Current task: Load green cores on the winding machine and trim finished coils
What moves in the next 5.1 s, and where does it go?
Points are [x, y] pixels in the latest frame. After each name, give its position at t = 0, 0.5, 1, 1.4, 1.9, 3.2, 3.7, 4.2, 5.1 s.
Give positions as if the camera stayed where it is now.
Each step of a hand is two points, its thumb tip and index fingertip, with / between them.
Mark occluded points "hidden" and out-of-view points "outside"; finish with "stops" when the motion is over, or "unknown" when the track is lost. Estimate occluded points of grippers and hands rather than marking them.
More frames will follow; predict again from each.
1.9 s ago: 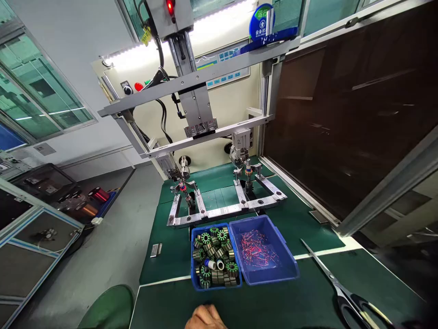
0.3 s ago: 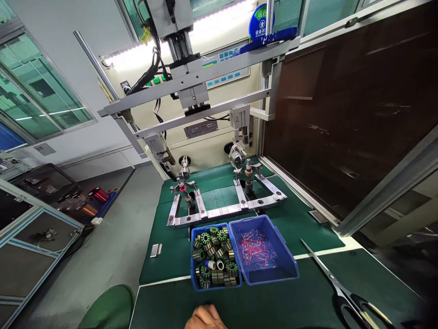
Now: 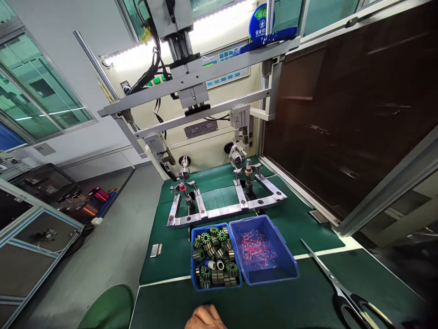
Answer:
red wound coil: [182, 188] [182, 188] [182, 188] [182, 188] [184, 190] outside outside stops
copper wound coil: [248, 172] [248, 172] [248, 172] [248, 172] [249, 174] outside stops
green stator core: hidden hidden hidden hidden hidden hidden [202, 245] [191, 239] [196, 245]
green stator core: hidden hidden hidden hidden hidden [221, 239] [221, 239] [242, 214] [248, 170]
white and blue cap: hidden [181, 182] hidden hidden hidden outside outside stops

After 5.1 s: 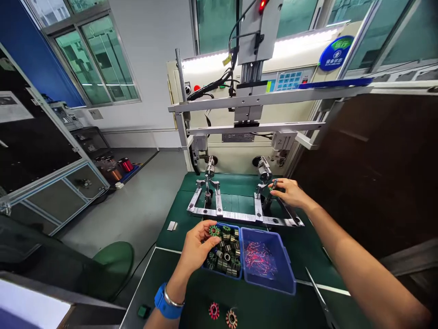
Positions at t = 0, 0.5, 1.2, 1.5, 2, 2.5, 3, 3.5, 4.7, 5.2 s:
green stator core: [214, 231] [215, 225] [208, 182] [208, 184] [212, 183] stops
white and blue cap: [218, 253] [218, 253] [218, 253] [218, 253] [218, 251] [211, 203] [206, 172] [207, 179] [207, 182] hidden
white and blue cap: [227, 257] [227, 257] [227, 257] [227, 257] [228, 256] [240, 240] [266, 224] [286, 173] [273, 186] hidden
left hand: [219, 237]/[216, 224] [217, 224]/[217, 212] [209, 186]/[209, 183] [210, 186]/[209, 184] [219, 256]/[220, 251] [210, 212]/[215, 207] [208, 173]/[207, 171] [207, 179]/[207, 180] [206, 189]/[203, 180] unknown
right hand: [272, 191]/[269, 188] [271, 191]/[268, 188] [271, 191]/[269, 189] [272, 190]/[269, 188] [231, 263]/[227, 256] [244, 235]/[237, 236] [269, 221]/[260, 218] [285, 173]/[284, 174] [280, 192]/[279, 187] unknown

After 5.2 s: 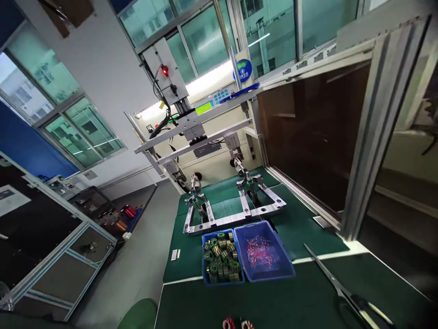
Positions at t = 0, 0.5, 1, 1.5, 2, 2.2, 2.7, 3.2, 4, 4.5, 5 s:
copper wound coil: [246, 325] [246, 325] [240, 298] [228, 272] [231, 281] [230, 276] [227, 279] [215, 258] [232, 273] [234, 279] [232, 285]
white and blue cap: outside outside [236, 292] [232, 268] [236, 278] [235, 272] [231, 275] [230, 262] hidden hidden hidden

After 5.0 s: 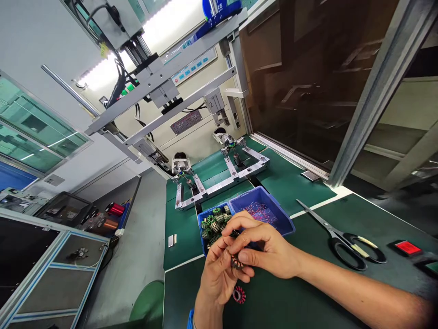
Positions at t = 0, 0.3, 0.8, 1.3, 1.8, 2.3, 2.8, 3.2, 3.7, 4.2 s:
copper wound coil: [238, 260] [241, 264] [246, 266] [253, 268] [251, 265] [250, 266] [248, 257] [263, 255] [262, 245] [253, 261]
black-handled scissors: [333, 232] [333, 232] [333, 232] [333, 232] [333, 232] [336, 233] [322, 243] [296, 242] [296, 237] [305, 234]
left hand: [229, 250]/[235, 247] [229, 255]/[237, 246] [244, 266]/[251, 264] [253, 264]/[262, 277] [247, 255]/[251, 261] [243, 253]/[248, 257] [240, 242]/[249, 249] [266, 237]/[261, 246] [266, 229]/[263, 235] [252, 242]/[251, 258]
right hand: [243, 258]/[231, 256] [241, 255]/[240, 262] [238, 253]/[246, 263] [243, 253]/[255, 262] [285, 227]/[277, 225] [354, 243]/[344, 237] [341, 260]/[303, 238] [307, 249]/[283, 243] [308, 244]/[294, 244] [315, 241]/[298, 234]

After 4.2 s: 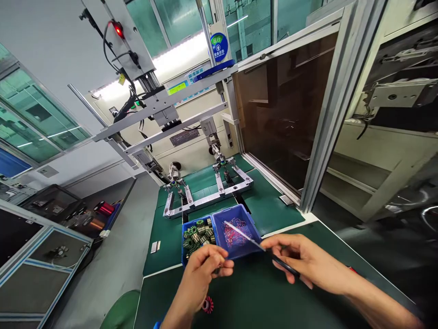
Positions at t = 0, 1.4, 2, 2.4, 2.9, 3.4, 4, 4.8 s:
red wound coil: [207, 304] [208, 253] [210, 259] [174, 246] [196, 251] [211, 258] [213, 263] [219, 270]
copper wound coil: [218, 269] hidden hidden [183, 293] stops
black-handled scissors: [267, 251] [295, 251] stops
white and blue cap: [205, 304] hidden [217, 254] [198, 248] hidden hidden hidden hidden
left hand: [221, 254]/[219, 268] [206, 248]/[207, 245] [206, 255]/[209, 253] [169, 243]/[174, 238] [194, 254]/[194, 245] [208, 258]/[209, 250] [210, 267]/[210, 253] [219, 266]/[227, 267]
right hand: [272, 258]/[263, 251] [211, 252]/[207, 248] [226, 249]/[219, 246] [204, 248]/[198, 248] [205, 256]/[200, 243] [217, 251]/[211, 245] [214, 253]/[212, 258] [215, 252]/[218, 263]

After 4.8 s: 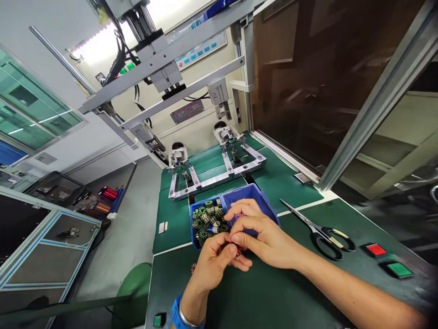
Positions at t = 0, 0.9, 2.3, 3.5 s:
red wound coil: [237, 250] [243, 251] [221, 235] [245, 230]
black-handled scissors: [313, 228] [313, 228] [333, 227] [280, 228]
left hand: [236, 246]/[243, 247] [240, 247]/[247, 253] [217, 228]/[222, 231] [254, 218]/[248, 228]
right hand: [232, 233]/[235, 244] [237, 233]/[238, 243] [347, 239]/[331, 224] [282, 236]/[269, 232]

